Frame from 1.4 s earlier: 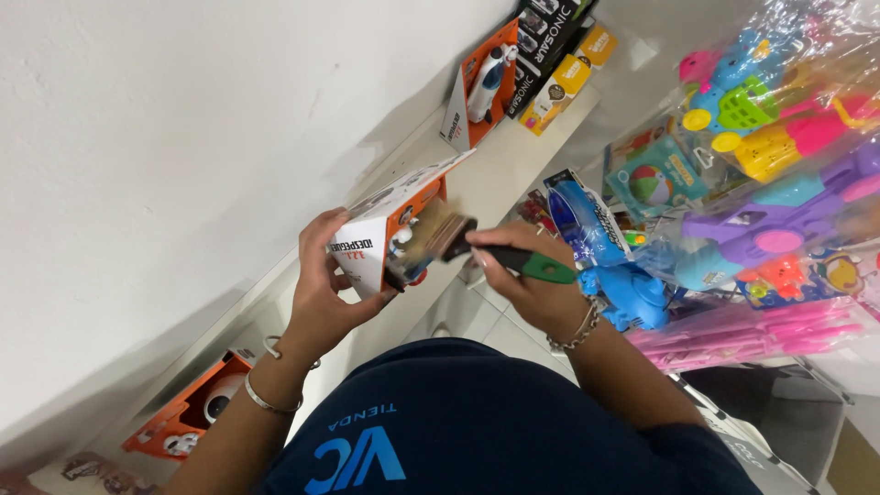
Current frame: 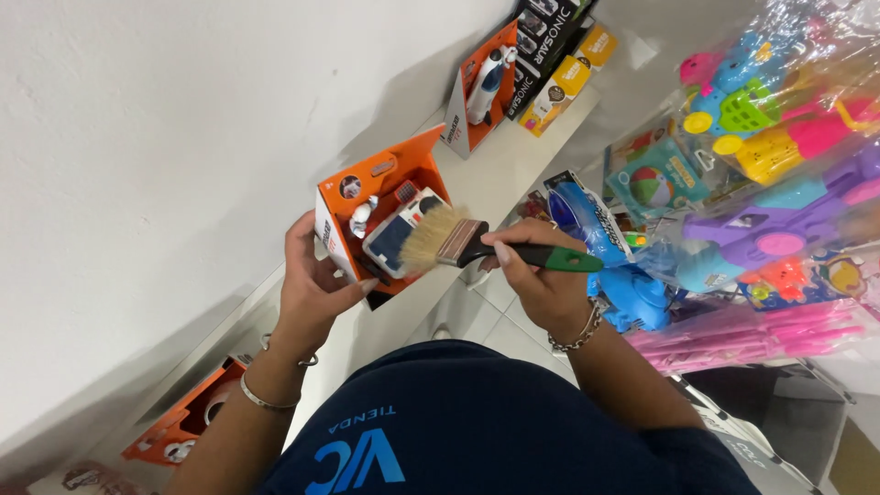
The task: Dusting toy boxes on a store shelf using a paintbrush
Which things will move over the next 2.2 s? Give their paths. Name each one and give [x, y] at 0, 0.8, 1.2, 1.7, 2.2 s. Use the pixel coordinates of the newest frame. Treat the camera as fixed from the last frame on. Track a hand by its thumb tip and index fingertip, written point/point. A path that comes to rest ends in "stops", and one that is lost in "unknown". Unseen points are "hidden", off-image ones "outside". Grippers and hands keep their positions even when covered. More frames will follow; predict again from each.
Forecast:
orange and white toy box with space rover and astronaut: [388, 220] [389, 226] [403, 228] [407, 239] [403, 233]
paintbrush with green and black handle: [492, 247] [532, 234] [487, 250] [472, 262] [525, 250]
left hand: [381, 288]/[328, 213] [378, 296]/[323, 216] [385, 303]/[335, 217] [385, 311]/[341, 224] [381, 295]/[341, 220]
right hand: [499, 240]/[492, 235] [528, 222]/[523, 221] [472, 258]/[458, 221] [475, 277]/[457, 234] [507, 250]/[490, 219]

